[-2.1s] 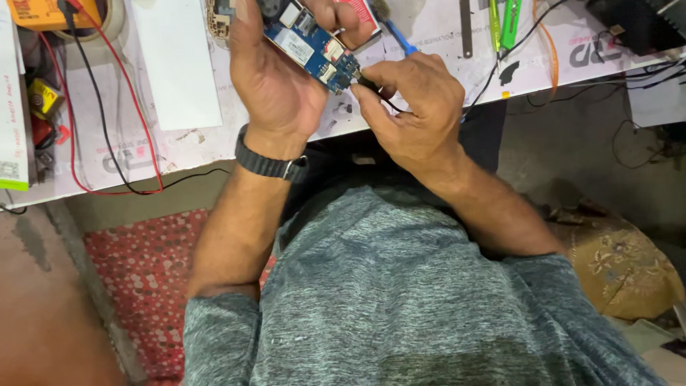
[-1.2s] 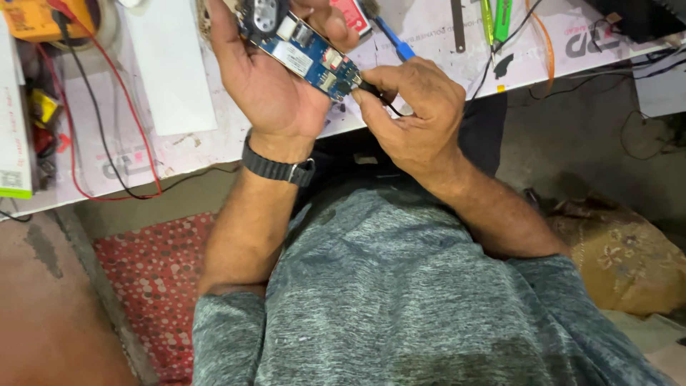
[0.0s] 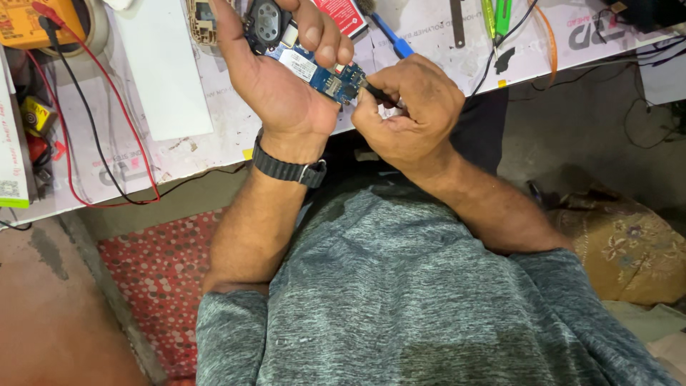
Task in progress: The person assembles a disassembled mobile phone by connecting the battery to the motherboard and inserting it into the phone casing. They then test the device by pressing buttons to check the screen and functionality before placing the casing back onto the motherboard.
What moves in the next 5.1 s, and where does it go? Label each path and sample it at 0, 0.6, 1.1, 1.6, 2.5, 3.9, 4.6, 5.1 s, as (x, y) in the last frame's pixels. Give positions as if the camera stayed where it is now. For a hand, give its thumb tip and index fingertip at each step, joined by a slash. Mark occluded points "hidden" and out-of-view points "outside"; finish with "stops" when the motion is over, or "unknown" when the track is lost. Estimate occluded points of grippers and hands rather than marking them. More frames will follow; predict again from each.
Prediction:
black charging cable: (381, 95) (384, 100) (384, 103) (399, 107) (368, 98) (369, 95) (368, 91) (387, 89)
left hand: (210, 5)/(288, 21) (219, 1)/(293, 23) (223, 4)/(290, 18) outside/(277, 8) outside/(271, 10) outside/(275, 11) outside/(275, 12) outside/(293, 4)
right hand: (364, 89)/(376, 84) (365, 90)/(380, 91) (364, 93)/(382, 96) (381, 97)/(394, 98) (358, 100)/(374, 88) (360, 99)/(374, 91) (360, 94)/(374, 82) (373, 83)/(384, 76)

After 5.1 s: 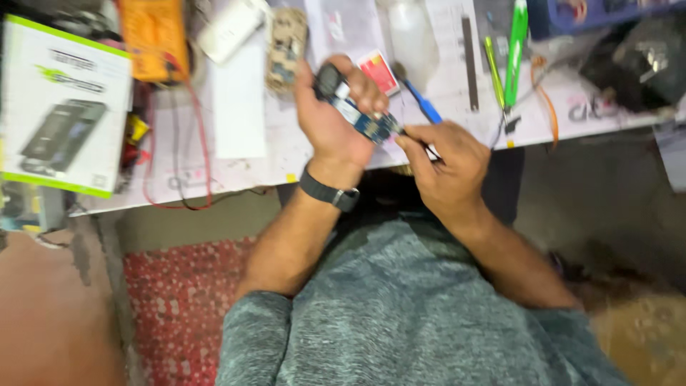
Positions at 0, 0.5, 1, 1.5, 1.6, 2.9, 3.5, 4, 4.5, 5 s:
phone motherboard with screen: (356, 104) (357, 113) (356, 113) (345, 102) (346, 106) (380, 112) (400, 118) (400, 107) (393, 115) (398, 121)
black charging cable: (413, 139) (412, 146) (415, 149) (404, 135) (404, 135) (419, 165) (429, 170) (426, 156) (413, 163) (414, 172)
red phone battery: (377, 73) (377, 73) (377, 73) (377, 73) (377, 73) (487, 123) (458, 143) (450, 136) (430, 113) (442, 116)
left hand: (300, 63)/(346, 73) (302, 73)/(346, 82) (299, 75)/(346, 86) (289, 63)/(337, 71) (290, 65)/(337, 73) (344, 56)/(385, 76) (374, 56)/(416, 93) (382, 83)/(400, 88) (387, 81)/(419, 86) (392, 88)/(424, 95)
right hand: (402, 134)/(411, 129) (402, 144)/(410, 138) (400, 143)/(411, 140) (419, 108)/(424, 100) (422, 87)/(427, 74) (477, 76)/(467, 77) (414, 118)/(410, 120) (415, 103)/(408, 108) (447, 93)/(434, 90) (474, 110)/(463, 109)

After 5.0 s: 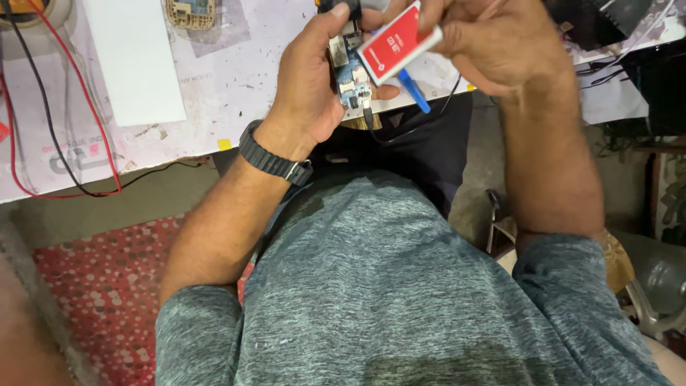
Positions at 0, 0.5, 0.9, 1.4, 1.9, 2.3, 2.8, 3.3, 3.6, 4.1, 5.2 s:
phone motherboard with screen: (346, 56) (351, 57) (359, 62) (373, 80) (377, 89) (374, 90) (371, 91) (368, 93) (367, 94) (364, 97) (370, 92)
black charging cable: (369, 120) (363, 125) (364, 130) (378, 138) (379, 153) (375, 155) (381, 154) (373, 156) (370, 159) stops
red phone battery: (399, 43) (427, 55) (391, 59) (386, 55) (387, 66) (384, 67) (379, 70) (377, 71) (376, 81) (373, 88) (379, 89)
left hand: (334, 9)/(376, 19) (339, 11)/(384, 27) (344, 13)/(390, 43) (351, 20)/(399, 53) (360, 28)/(416, 59) (355, 29)/(407, 60) (350, 35)/(400, 61) (345, 34)/(395, 60) (344, 35)/(398, 63) (342, 36)/(391, 63) (348, 37)/(392, 65)
right hand: (437, 36)/(424, 35) (436, 34)/(431, 27) (421, 41)/(423, 39) (396, 55)/(399, 47) (408, 100)/(405, 52) (400, 99)/(400, 52) (393, 105)/(383, 52) (390, 109)/(392, 58) (391, 116)/(396, 65) (392, 125)/(393, 84) (395, 118)/(397, 82)

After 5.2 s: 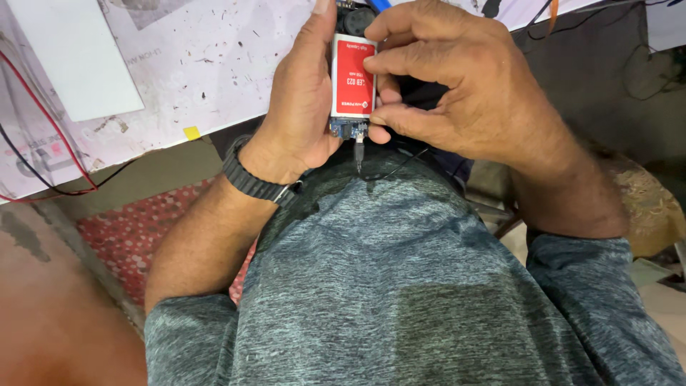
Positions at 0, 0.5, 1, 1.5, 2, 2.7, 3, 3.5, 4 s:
phone motherboard with screen: (352, 73) (354, 71) (353, 72) (354, 69) (356, 69) (359, 57) (378, 30) outside outside
black charging cable: (359, 157) (360, 154) (361, 153) (362, 149) (363, 147) (370, 142) (393, 133) (521, 102) (553, 90)
red phone battery: (354, 77) (357, 77) (357, 77) (356, 75) (358, 75) (366, 65) (391, 38) outside hidden
left hand: (315, 3)/(380, 33) outside/(387, 37) (315, 5)/(373, 44) (312, 3)/(379, 59) outside/(382, 66) (314, 11)/(384, 20) (364, 29)/(376, 4) (457, 3)/outside (486, 8)/outside
right hand: (380, 108)/(377, 65) (381, 106)/(377, 67) (382, 123)/(379, 71) (382, 116)/(381, 57) (377, 107)/(383, 50) (383, 101)/(423, 20) (398, 103)/outside (528, 66)/outside (560, 66)/outside

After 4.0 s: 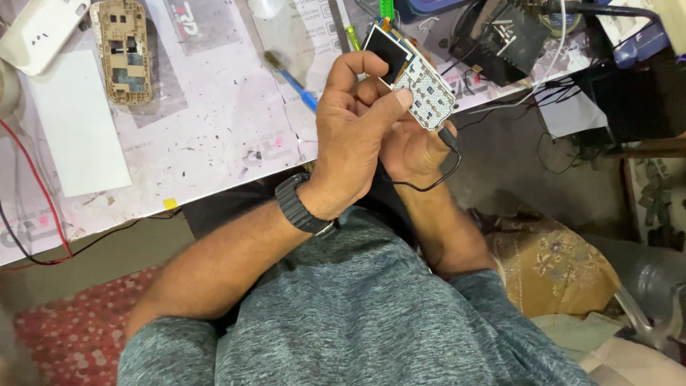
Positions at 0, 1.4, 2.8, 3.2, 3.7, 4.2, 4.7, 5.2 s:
phone motherboard with screen: (411, 77) (390, 81) (290, 91) (290, 93) (293, 95) stops
black charging cable: (450, 142) (424, 151) (325, 143) stops
blue-handled brush: (298, 86) (298, 86) (345, 74) (356, 53) stops
left hand: (401, 97)/(384, 70) (389, 96)/(354, 92) (298, 108)/(258, 98) (301, 106)/(258, 95) (299, 109)/(259, 99) (305, 111)/(263, 100) stops
right hand: (451, 128)/(413, 49) (429, 127)/(401, 53) (365, 94)/(361, 77) (327, 109)/(317, 95) (322, 100)/(314, 94) (326, 99)/(319, 98) stops

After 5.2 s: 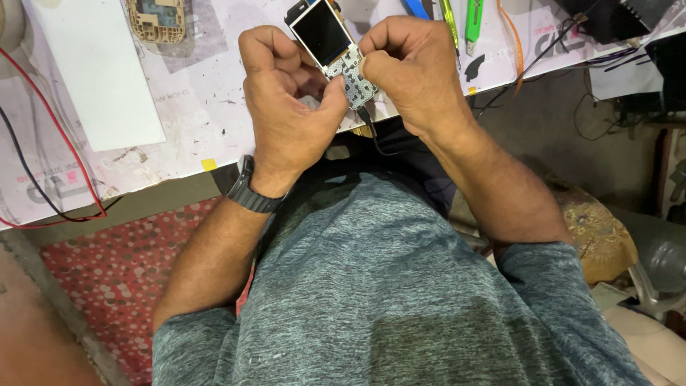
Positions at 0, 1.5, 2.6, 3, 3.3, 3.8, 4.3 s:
phone motherboard with screen: (334, 56) (334, 59) (336, 57) (333, 57) (334, 59) (338, 60) (345, 71)
black charging cable: (366, 117) (359, 123) (360, 123) (357, 123) (358, 127) (359, 130) (353, 142)
right hand: (366, 61)/(360, 60) (366, 64)/(359, 62) (367, 65)/(358, 61) (366, 64)/(358, 62) (363, 67)/(358, 65) (368, 72)/(355, 59) (376, 84)/(360, 41)

